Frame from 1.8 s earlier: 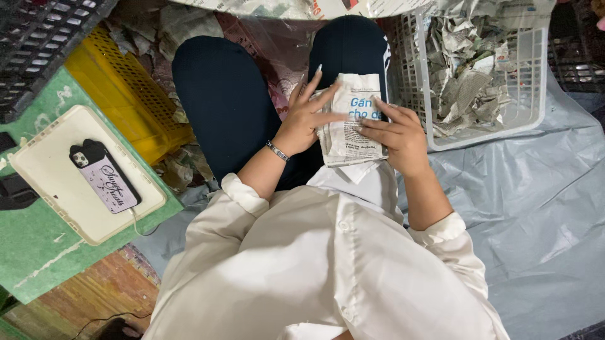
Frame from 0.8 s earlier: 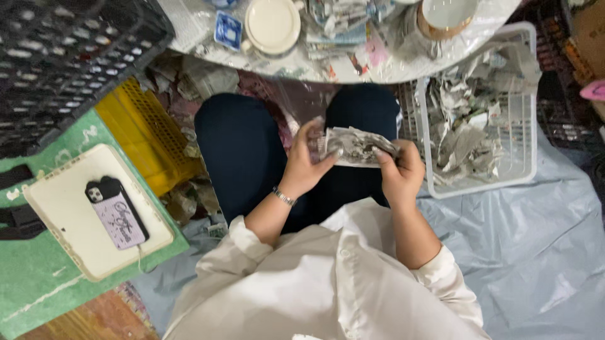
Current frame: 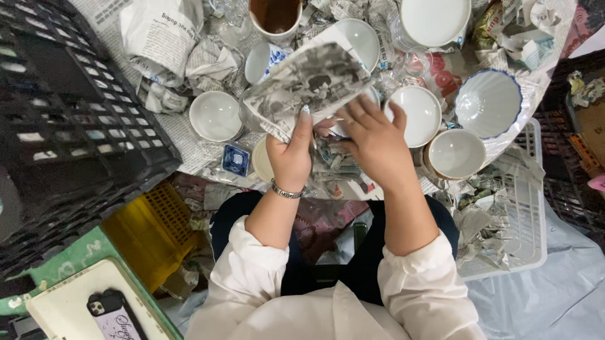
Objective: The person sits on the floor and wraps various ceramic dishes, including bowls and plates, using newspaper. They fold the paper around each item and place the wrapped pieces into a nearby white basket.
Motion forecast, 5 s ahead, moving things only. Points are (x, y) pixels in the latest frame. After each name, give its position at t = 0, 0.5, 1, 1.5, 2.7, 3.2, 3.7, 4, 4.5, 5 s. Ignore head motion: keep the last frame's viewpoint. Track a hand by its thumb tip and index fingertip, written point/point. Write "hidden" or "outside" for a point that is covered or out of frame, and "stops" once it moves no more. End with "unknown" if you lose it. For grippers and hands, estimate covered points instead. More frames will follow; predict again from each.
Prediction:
folded newspaper with black-and-white photo: (307, 87) (334, 72) (322, 109) (315, 139) (319, 107) (319, 107) (319, 107) hidden hidden hidden
small blue-and-white dish: (369, 98) (396, 84) (358, 96) (349, 110) (353, 94) stops
amber-brown ceramic bowl: (515, 28) (515, 28) (515, 28) (515, 28) (515, 28) (522, 36) (577, 51) (365, 125) (348, 137) (344, 132)
newspaper sheet with teal panel: (527, 36) (527, 36) (527, 36) (527, 36) (527, 36) (537, 35) (601, 46) (368, 131) (374, 122) (364, 129)
newspaper sheet with red and blue headlines: (496, 30) (496, 30) (496, 30) (496, 30) (496, 30) (502, 29) (533, 52) (321, 128) (304, 137) (306, 141)
left hand: (304, 115)/(314, 106) (323, 99)/(339, 115) (341, 128)/(333, 141) (333, 145)/(322, 162) (331, 144)/(324, 154) (340, 142)/(334, 153) (348, 153)/(345, 114) (327, 156)/(326, 124) (295, 156)/(302, 128) (309, 160)/(305, 120)
right hand: (343, 147)/(340, 114) (407, 100)/(396, 98) (356, 129)/(345, 103) (340, 143)/(338, 111) (424, 143)/(447, 107) (519, 50)/(544, 52) (568, 80)/outside (418, 140)/(428, 115) (458, 125)/(474, 115) (372, 142)/(382, 123)

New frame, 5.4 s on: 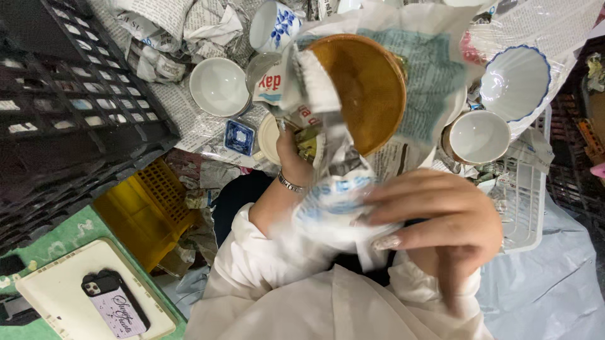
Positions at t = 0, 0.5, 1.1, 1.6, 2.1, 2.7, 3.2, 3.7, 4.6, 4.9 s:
amber-brown ceramic bowl: (352, 94) (397, 109) (440, 101) (443, 103) (584, 17) outside hidden hidden hidden hidden
newspaper sheet with teal panel: (406, 104) (424, 121) (403, 99) (370, 109) (369, 114) (372, 106) (412, 162) (388, 285) (392, 271) (378, 295)
newspaper sheet with red and blue headlines: (293, 104) (332, 130) (359, 126) (336, 115) (329, 100) (341, 106) (372, 150) (379, 298) (386, 278) (375, 308)
left hand: (284, 124)/(305, 111) (307, 149)/(328, 113) (322, 123)/(312, 94) (306, 108)/(300, 94) (296, 102)/(295, 94) (304, 92)/(299, 79) (337, 146)/(337, 130) (362, 315)/(321, 281) (379, 292)/(386, 268) (341, 322)/(364, 301)
right hand: (422, 176)/(442, 133) (444, 113)/(441, 71) (477, 114)/(513, 75) (463, 102)/(502, 72) (601, 29)/outside outside (448, 225)/(454, 185) (431, 251)/(430, 238) (376, 306)/(374, 293) (382, 303)/(378, 280)

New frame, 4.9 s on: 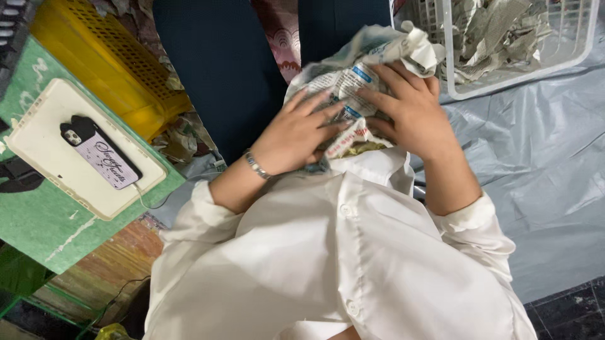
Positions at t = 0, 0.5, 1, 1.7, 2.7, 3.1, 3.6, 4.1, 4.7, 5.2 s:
newspaper sheet with teal panel: (352, 90) (356, 78) (356, 79) (356, 85) (357, 87) (355, 85) (357, 83) (354, 88) (367, 61) (361, 60)
newspaper sheet with red and blue headlines: (352, 113) (352, 83) (360, 74) (347, 90) (353, 91) (355, 89) (355, 85) (354, 88) (367, 61) (361, 60)
left hand: (321, 155)/(346, 125) (328, 119)/(345, 63) (324, 101)/(302, 64) (308, 57)/(335, 44) (373, 98)/(377, 38) (367, 72)/(352, 18) (306, 80)/(342, 82) (306, 108)/(339, 98) (327, 74)/(332, 71) (334, 69)/(289, 0)
right hand: (368, 127)/(361, 92) (373, 77)/(389, 28) (379, 96)/(391, 36) (375, 134)/(356, 83) (391, 99)/(402, 69) (398, 106)/(383, 86) (399, 92)/(380, 82) (399, 128)/(380, 120) (405, 72)/(402, 64) (397, 65)/(410, 29)

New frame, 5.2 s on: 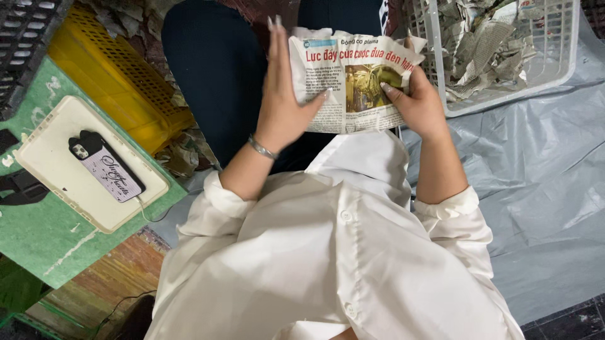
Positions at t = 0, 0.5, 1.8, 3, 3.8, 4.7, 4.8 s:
newspaper sheet with teal panel: (352, 83) (355, 85) (410, 81) (366, 87) stops
newspaper sheet with red and blue headlines: (352, 83) (355, 85) (371, 87) (367, 64) (354, 84) (357, 91) (357, 90)
left hand: (326, 91)/(284, 32) (372, 124)/(375, 76) (379, 135)/(385, 80) (332, 117)/(332, 98) (334, 95)/(328, 85) (385, 129)/(392, 84) (383, 127)/(390, 81)
right hand: (386, 88)/(396, 56) (393, 93)/(418, 52) (434, 113)/(421, 95) (412, 102)/(415, 99) (409, 94)/(404, 88) (417, 85)/(417, 88) (438, 93)/(442, 90)

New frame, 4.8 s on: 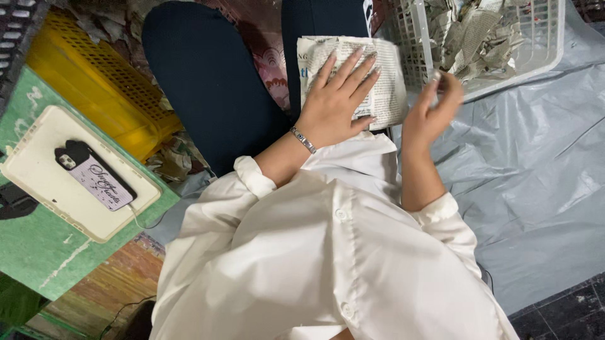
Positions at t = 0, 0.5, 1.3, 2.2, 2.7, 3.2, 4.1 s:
newspaper sheet with teal panel: (354, 83) (345, 83) (377, 68) (336, 77) (343, 75) (348, 74) (415, 57)
newspaper sheet with red and blue headlines: (345, 83) (337, 83) (339, 78) (331, 79) (338, 77) (344, 75) (408, 57)
left hand: (374, 120)/(378, 72) (356, 110)/(353, 51) (366, 108)/(340, 48) (322, 111)/(295, 49) (346, 105)/(343, 62) (351, 120)/(335, 59) (350, 114)/(349, 68)
right hand: (428, 82)/(432, 78) (381, 106)/(384, 88) (395, 87)/(395, 72) (357, 112)/(343, 85) (375, 89)/(384, 76) (387, 78)/(382, 81) (443, 63)/(432, 64)

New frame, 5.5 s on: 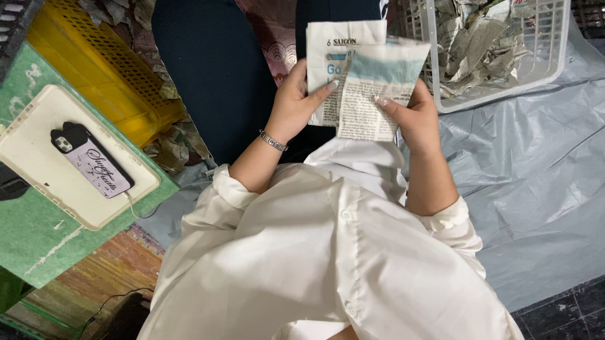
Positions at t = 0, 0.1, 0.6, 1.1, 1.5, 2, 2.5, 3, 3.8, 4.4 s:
newspaper sheet with teal panel: (380, 91) (380, 95) (369, 106) (410, 88) (390, 46) (381, 78) (412, 79) (352, 109) (364, 113) (365, 109)
newspaper sheet with red and blue headlines: (336, 64) (336, 68) (296, 59) (329, 67) (367, 86) (351, 105) (356, 107) (342, 100) (361, 110) (365, 105)
left hand: (332, 85)/(325, 65) (330, 87)/(326, 65) (288, 66)/(282, 52) (316, 78)/(313, 62) (345, 89)/(343, 74) (333, 90)/(342, 65) (342, 104)/(348, 67) (334, 99)/(346, 73) (366, 121)/(365, 75) (356, 116)/(349, 64)
right hand: (385, 100)/(389, 82) (386, 100)/(388, 84) (395, 114)/(381, 106) (424, 89)/(420, 80) (387, 99)/(391, 72) (382, 106)/(369, 97) (421, 105)/(418, 103) (354, 120)/(356, 78) (377, 100)/(385, 64) (387, 101)/(392, 97)

